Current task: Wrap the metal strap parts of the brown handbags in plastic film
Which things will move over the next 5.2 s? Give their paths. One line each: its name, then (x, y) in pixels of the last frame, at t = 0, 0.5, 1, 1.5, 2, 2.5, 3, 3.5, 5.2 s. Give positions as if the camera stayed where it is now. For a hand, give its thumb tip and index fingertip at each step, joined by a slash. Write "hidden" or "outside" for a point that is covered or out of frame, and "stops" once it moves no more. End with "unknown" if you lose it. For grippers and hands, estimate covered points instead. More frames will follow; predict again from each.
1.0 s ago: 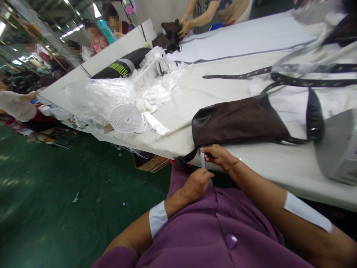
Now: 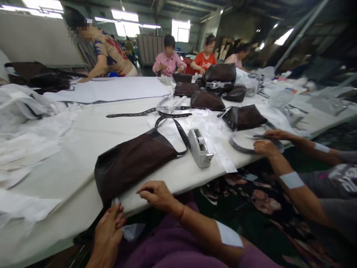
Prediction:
brown handbag with studded strap: (136, 161) (135, 161) (136, 161) (135, 161) (134, 161) (134, 162) (134, 160) (140, 156) (129, 167)
small plastic film piece: (128, 229) (129, 229) (129, 230) (127, 231) (127, 231) (128, 230) (127, 230) (130, 228) (112, 252)
piece of clear tape: hidden hidden hidden hidden hidden (211, 156) (209, 157) hidden (106, 217)
left hand: (122, 203)/(118, 207) (123, 203)/(120, 205) (123, 203)/(119, 205) (123, 204)/(119, 207) (122, 202)/(118, 206) (121, 202)/(118, 206) (121, 203)/(118, 206) (117, 203)/(117, 208) (100, 222)/(104, 224)
right hand: (143, 192)/(140, 193) (225, 150)/(223, 149) (207, 145)/(208, 150) unknown

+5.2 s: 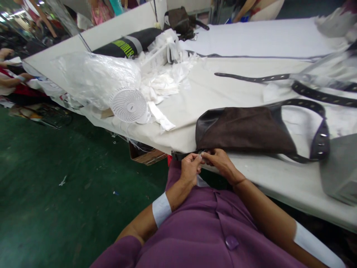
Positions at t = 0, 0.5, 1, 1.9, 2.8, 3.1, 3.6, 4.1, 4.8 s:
small plastic film piece: (201, 179) (205, 187) (205, 184) (226, 178) (217, 180) (218, 180) (216, 181) stops
left hand: (202, 157)/(201, 159) (202, 160)/(200, 161) (202, 160)/(202, 162) (202, 164)/(200, 159) (200, 159)/(199, 157) (200, 158)/(200, 159) (195, 160)/(195, 161) (193, 163)/(191, 157) (191, 159)/(193, 156)

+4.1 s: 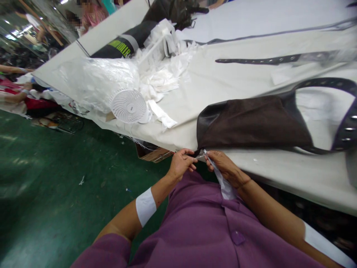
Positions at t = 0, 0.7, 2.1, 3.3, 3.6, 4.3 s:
brown handbag with studded strap: (253, 123) (253, 122) (257, 122) (261, 122) stops
left hand: (196, 160)/(193, 154) (194, 156)/(195, 153) (204, 153)/(205, 151) (198, 159)/(196, 157) (205, 153)/(198, 149) (203, 153)/(204, 149)
right hand: (204, 152)/(206, 159) (206, 154)/(206, 157) (207, 155)/(208, 160) (210, 154)/(214, 155) stops

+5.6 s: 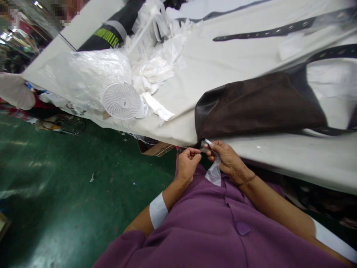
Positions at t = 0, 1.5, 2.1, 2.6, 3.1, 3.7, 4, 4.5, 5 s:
brown handbag with studded strap: (258, 105) (264, 105) (263, 105) (263, 106) (258, 108) (251, 111) (249, 108) (252, 110) (257, 108)
small plastic film piece: (214, 169) (216, 169) (217, 169) (213, 144) (214, 143) (205, 147) (217, 167) stops
left hand: (202, 156)/(200, 153) (201, 144)/(202, 144) (201, 152)/(202, 153) (211, 131)/(210, 132) unknown
right hand: (209, 145)/(213, 146) (210, 145)/(215, 145) (211, 143)/(216, 145) (213, 145)/(214, 146) (215, 147)/(212, 149) (210, 149)/(211, 151) (212, 147)/(220, 148) (212, 148)/(219, 149) (209, 147)/(214, 150)

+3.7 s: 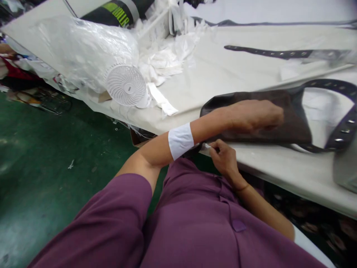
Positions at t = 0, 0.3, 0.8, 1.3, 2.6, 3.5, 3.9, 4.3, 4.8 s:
brown handbag with studded strap: (257, 119) (255, 116) (258, 118) (261, 117) (258, 120) (255, 117) (255, 119) (260, 119) (250, 121)
small plastic film piece: (207, 147) (216, 168) (216, 169) (213, 169) (212, 150) (220, 149) (216, 163) (206, 165) (216, 162)
left hand: (258, 131)/(263, 135) (205, 156)/(206, 155) (211, 151)/(207, 151) (206, 149)/(205, 151) (216, 145)/(225, 143) (218, 150)/(214, 151) (195, 137)/(206, 133) (187, 149)/(193, 146) (203, 136)/(194, 128)
right hand: (211, 149)/(212, 151) (214, 148)/(221, 150) (214, 148)/(220, 151) (211, 147)/(214, 150) (213, 153)/(210, 154) (215, 152)/(217, 158) (212, 146)/(208, 150) (202, 147)/(204, 151) (242, 145)/(236, 144)

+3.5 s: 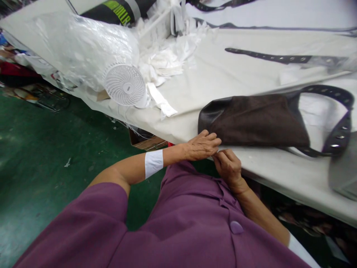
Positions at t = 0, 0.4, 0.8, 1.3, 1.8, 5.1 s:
brown handbag with studded strap: (254, 121) (254, 123) (258, 123) (248, 125) (240, 121) (293, 29)
small plastic film piece: (218, 151) (213, 165) (203, 167) (214, 164) (214, 164) hidden
left hand: (215, 153)/(212, 154) (193, 139)/(204, 135) (184, 151)/(190, 147) (201, 138)/(193, 130) (207, 133)/(200, 123) (265, 170)/(254, 167)
right hand: (212, 155)/(214, 161) (210, 149)/(205, 153) (200, 149)/(202, 153) (239, 149)/(233, 147) (316, 154)/(308, 153) unknown

